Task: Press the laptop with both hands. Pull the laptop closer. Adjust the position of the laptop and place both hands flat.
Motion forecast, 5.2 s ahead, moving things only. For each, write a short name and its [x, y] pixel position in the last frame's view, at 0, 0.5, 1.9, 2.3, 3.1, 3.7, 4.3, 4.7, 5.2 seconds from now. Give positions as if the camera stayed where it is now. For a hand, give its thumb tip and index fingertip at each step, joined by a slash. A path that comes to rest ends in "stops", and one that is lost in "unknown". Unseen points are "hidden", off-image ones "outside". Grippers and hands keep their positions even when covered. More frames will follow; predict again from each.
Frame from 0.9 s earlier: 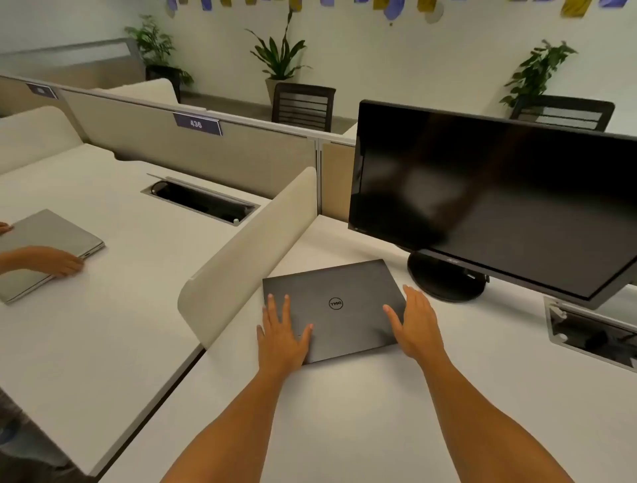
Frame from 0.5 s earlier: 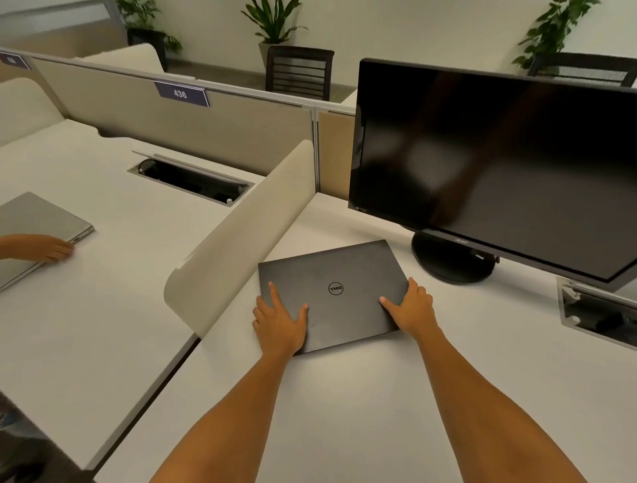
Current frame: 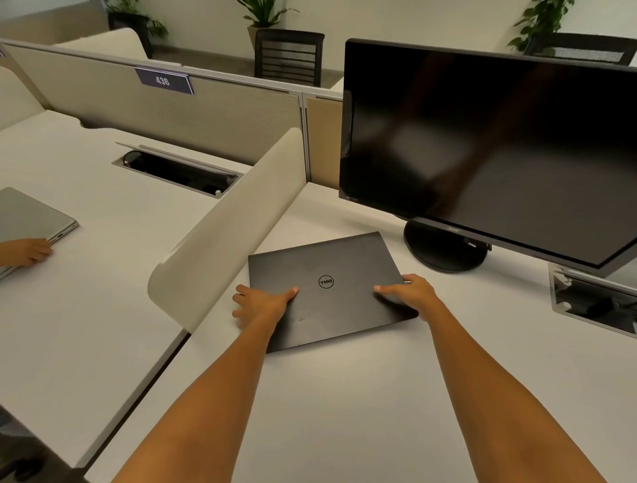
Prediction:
dark gray Dell laptop: [326, 286] [331, 303] [424, 458] [425, 463] [420, 473] outside outside stops
left hand: [298, 290]/[243, 291] [291, 302]/[253, 308] [363, 458]/[323, 412] [361, 460]/[325, 413] outside/[321, 399] outside/[323, 404] outside/[328, 413] stops
right hand: [376, 288]/[402, 281] [391, 307]/[402, 306] outside outside outside/[543, 469] outside outside outside outside

